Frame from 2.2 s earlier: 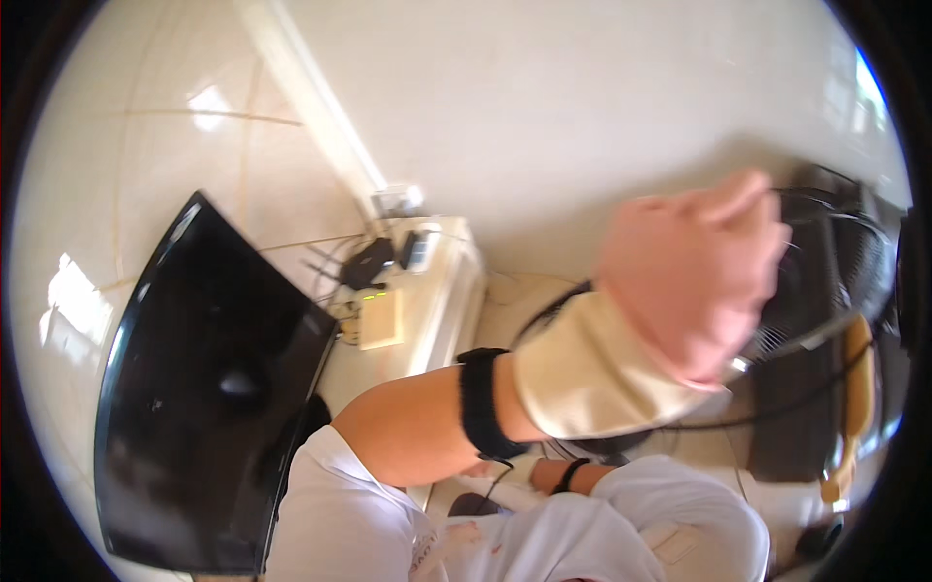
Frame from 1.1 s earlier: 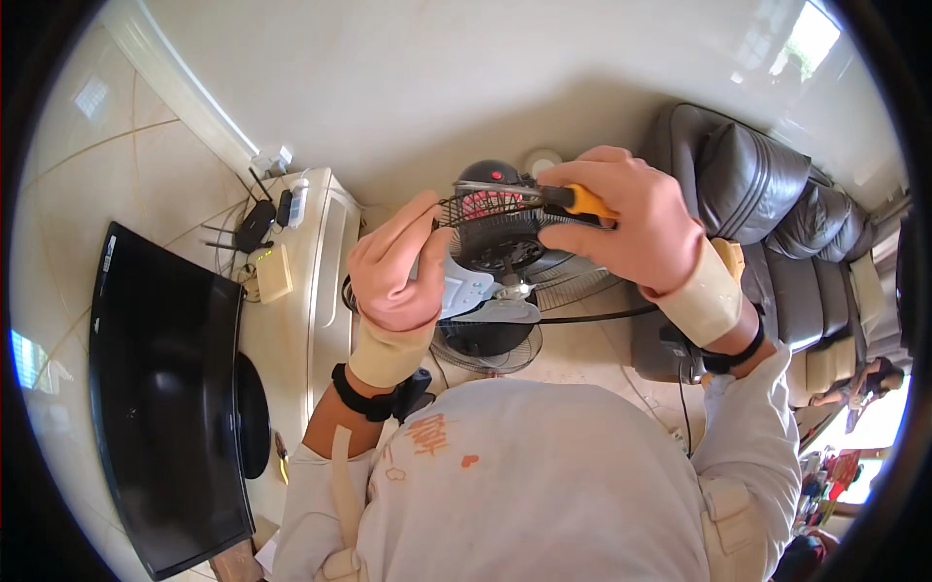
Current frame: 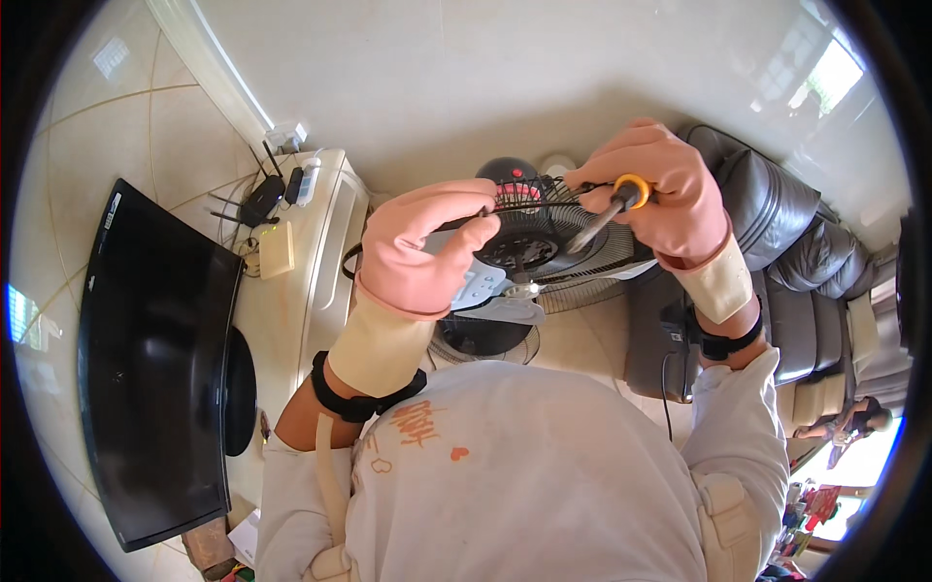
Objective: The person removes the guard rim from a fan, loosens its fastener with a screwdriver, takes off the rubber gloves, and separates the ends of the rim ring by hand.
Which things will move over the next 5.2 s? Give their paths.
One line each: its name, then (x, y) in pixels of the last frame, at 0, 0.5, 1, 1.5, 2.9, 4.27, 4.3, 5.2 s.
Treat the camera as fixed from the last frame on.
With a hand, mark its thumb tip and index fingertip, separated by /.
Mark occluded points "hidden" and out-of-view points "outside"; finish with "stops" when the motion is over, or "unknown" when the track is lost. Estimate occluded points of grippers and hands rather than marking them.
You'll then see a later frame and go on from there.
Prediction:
black fan guard rim ring: (524, 240) (537, 240) (536, 247) (531, 237) (524, 215) (522, 205) (522, 205) (515, 226)
yellow-handled screwdriver: (616, 204) (609, 260) (591, 274) (572, 269) (563, 261) (554, 221) (550, 222) (539, 164)
left hand: (489, 220)/(487, 202) (535, 226)/(532, 208) (533, 232)/(539, 208) (528, 234)/(543, 211) (522, 222)/(530, 204) (515, 197)/(515, 184) (513, 197)/(512, 184) (497, 186)/(497, 180)
right hand: (600, 206)/(579, 172) (600, 228)/(577, 198) (578, 236)/(571, 206) (573, 230)/(563, 209) (566, 215)/(555, 192) (570, 191)/(540, 167) (565, 189)/(539, 167) (532, 180)/(527, 141)

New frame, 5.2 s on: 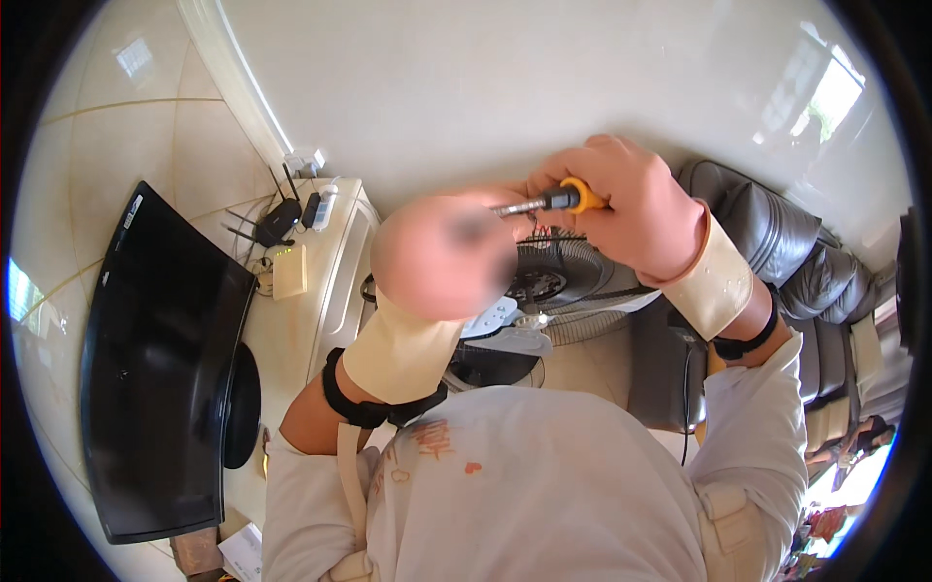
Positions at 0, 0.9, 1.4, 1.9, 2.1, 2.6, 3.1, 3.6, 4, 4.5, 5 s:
black fan guard rim ring: (532, 255) (541, 338) (465, 411) (400, 447) (390, 456) (371, 466) (368, 468) (354, 465) (346, 461) (332, 456) (294, 455)
yellow-handled screwdriver: (553, 199) (566, 360) (505, 410) (443, 427) (435, 437) (407, 445) (408, 441) (397, 440) (399, 430) (379, 431) (407, 416)
left hand: (517, 218)/(516, 213) (548, 358)/(545, 343) (469, 416)/(474, 407) (404, 451)/(400, 441) (395, 463)/(393, 451) (372, 467)/(372, 457) (365, 469)/(365, 454) (343, 462)/(352, 451) (332, 456)/(334, 444) (321, 452)/(320, 439) (253, 427)/(247, 419)
right hand: (547, 214)/(543, 179) (588, 334)/(570, 325) (500, 411)/(486, 399) (416, 457)/(417, 435) (408, 462)/(411, 447) (385, 478)/(387, 466) (381, 475)/(381, 466) (370, 472)/(367, 460) (371, 460)/(366, 450) (352, 460)/(350, 453) (388, 457)/(376, 445)

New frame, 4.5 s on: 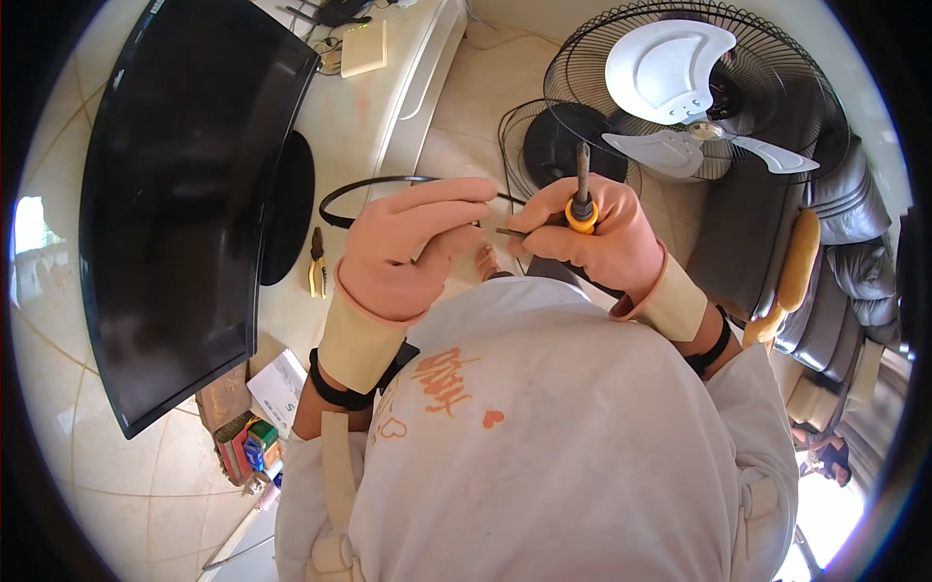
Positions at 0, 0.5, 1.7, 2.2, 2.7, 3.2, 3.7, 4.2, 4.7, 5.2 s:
black fan guard rim ring: (495, 236) (432, 233) (467, 257) (468, 269) (442, 268) (424, 263) (411, 253) (410, 237) (411, 240) (414, 249)
yellow-handled screwdriver: (582, 199) (645, 181) (551, 192) (548, 191) (515, 206) (473, 187) (467, 175) (469, 155) (464, 161) (471, 165)
left hand: (473, 229)/(483, 206) (358, 189)/(354, 173) (455, 230)/(467, 216) (445, 234)/(467, 228) (395, 217)/(413, 201) (373, 206)/(387, 188) (356, 207)/(365, 184) (403, 233)/(411, 213) (405, 250)/(409, 223) (407, 258)/(417, 231)
right hand: (526, 242)/(523, 232) (588, 240)/(575, 220) (513, 256)/(504, 244) (508, 247)/(502, 237) (486, 269)/(475, 260) (460, 252)/(449, 246) (452, 239)/(444, 241) (447, 219)/(441, 219) (447, 232)/(439, 238) (455, 241)/(443, 248)

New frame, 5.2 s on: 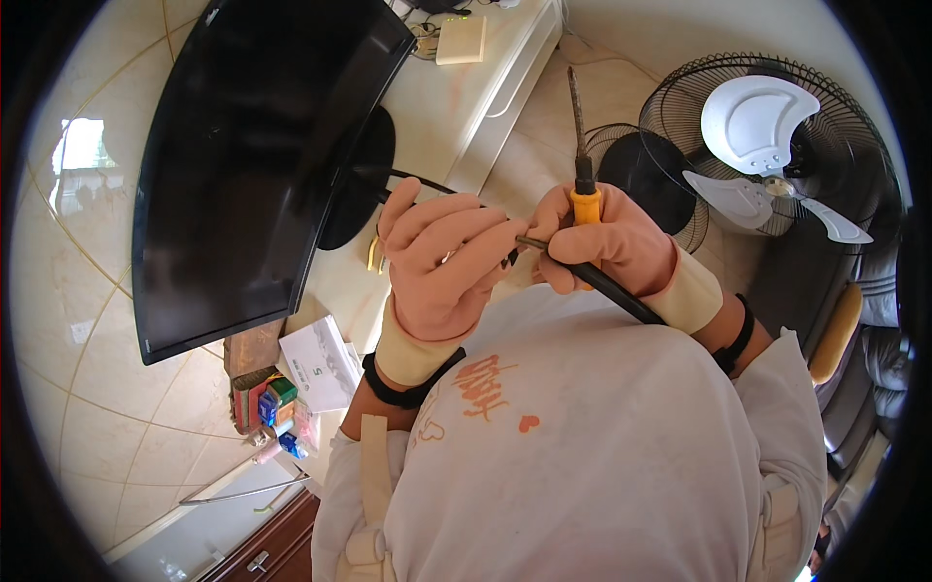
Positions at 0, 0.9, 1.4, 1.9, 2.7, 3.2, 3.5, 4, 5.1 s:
black fan guard rim ring: (513, 240) (527, 266) (531, 273) (532, 256) (545, 256) (555, 258) (548, 269) (562, 271) (578, 280)
yellow-handled screwdriver: (584, 173) (586, 188) (588, 199) (587, 201) (560, 208) (565, 223) (563, 258) (574, 254) (622, 244)
left hand: (500, 247)/(519, 224) (524, 283)/(516, 247) (516, 296)/(523, 268) (480, 270)/(485, 242) (499, 278)/(492, 245) (510, 282)/(510, 253) (517, 286)/(521, 264) (539, 267)/(548, 253) (565, 270)/(583, 254)
right hand: (556, 241)/(541, 244) (562, 254)/(540, 258) (558, 273)/(536, 271) (555, 281)/(545, 274) (531, 293)/(532, 284) (543, 293)/(533, 276) (551, 295)/(544, 276) (584, 272)/(586, 248) (595, 292)/(606, 272)

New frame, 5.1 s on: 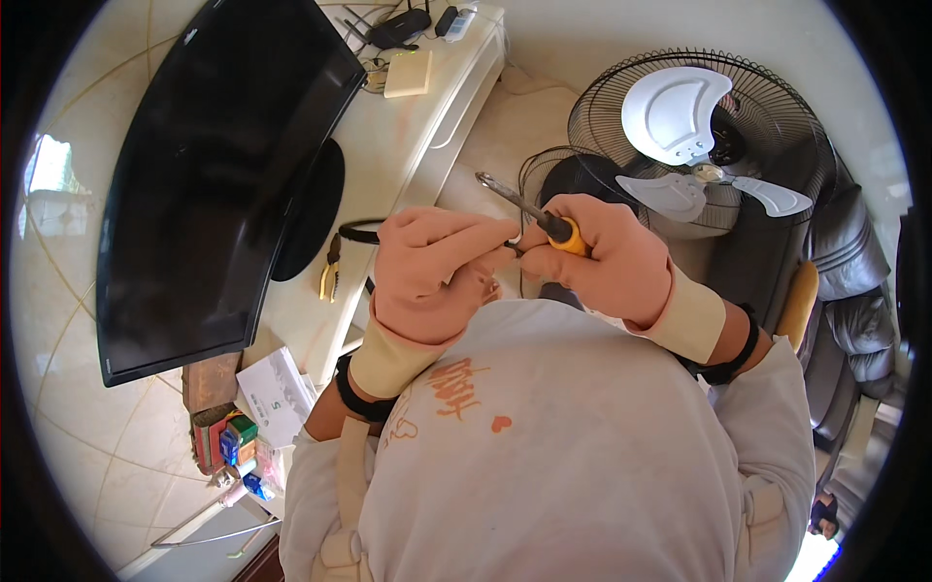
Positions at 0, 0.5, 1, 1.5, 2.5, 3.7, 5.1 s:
black fan guard rim ring: (510, 256) (532, 269) (528, 254) (502, 245) (483, 232) (607, 415) (555, 541)
yellow-handled screwdriver: (548, 221) (582, 200) (574, 198) (549, 171) (512, 168) (649, 464) (520, 562)
left hand: (496, 248)/(508, 225) (510, 261)/(541, 237) (511, 259)/(530, 234) (495, 251)/(510, 228) (480, 232)/(483, 204) (573, 384)/(590, 382) (547, 534)/(548, 535)
right hand: (527, 266)/(536, 250) (553, 251)/(556, 246) (559, 267)/(549, 253) (533, 248)/(527, 235) (501, 244)/(499, 212) (607, 457)/(619, 441) (509, 544)/(513, 545)

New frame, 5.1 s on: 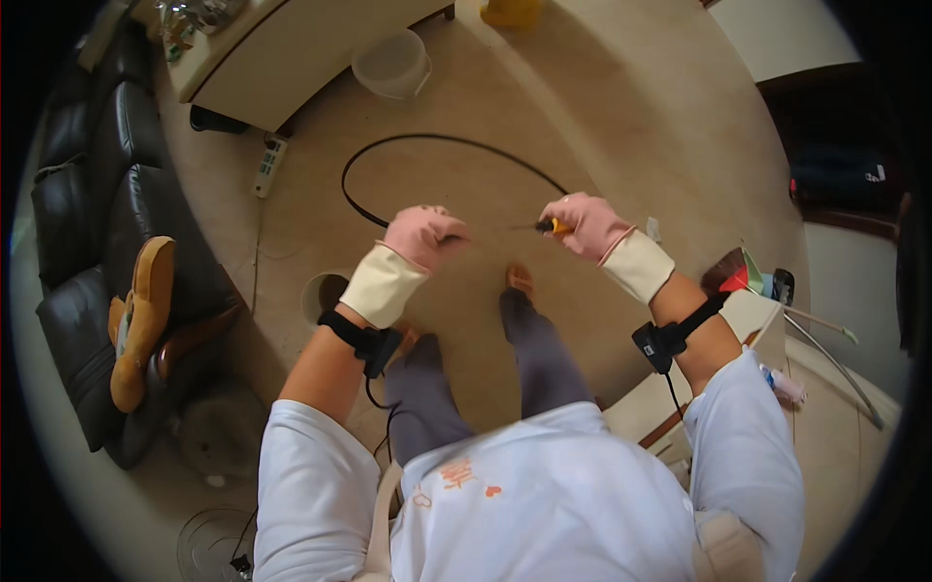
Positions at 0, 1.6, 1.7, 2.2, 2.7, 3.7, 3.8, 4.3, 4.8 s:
yellow-handled screwdriver: (546, 226) (494, 256) stops
left hand: (464, 241)/(464, 235) (469, 203)/(472, 212) (482, 201)/(478, 209) (479, 182)/(478, 178) (440, 171)/(449, 160) (453, 186)/(468, 172) (457, 182)/(466, 171) (473, 197)/(468, 189) (484, 193)/(483, 188)
right hand: (552, 232)/(546, 224) (466, 198)/(467, 207) (478, 184)/(479, 193) (480, 166)/(481, 171) (471, 165)/(470, 178) (459, 163)/(457, 172) (455, 173)/(456, 181) (452, 168)/(454, 180) (465, 165)/(476, 172)

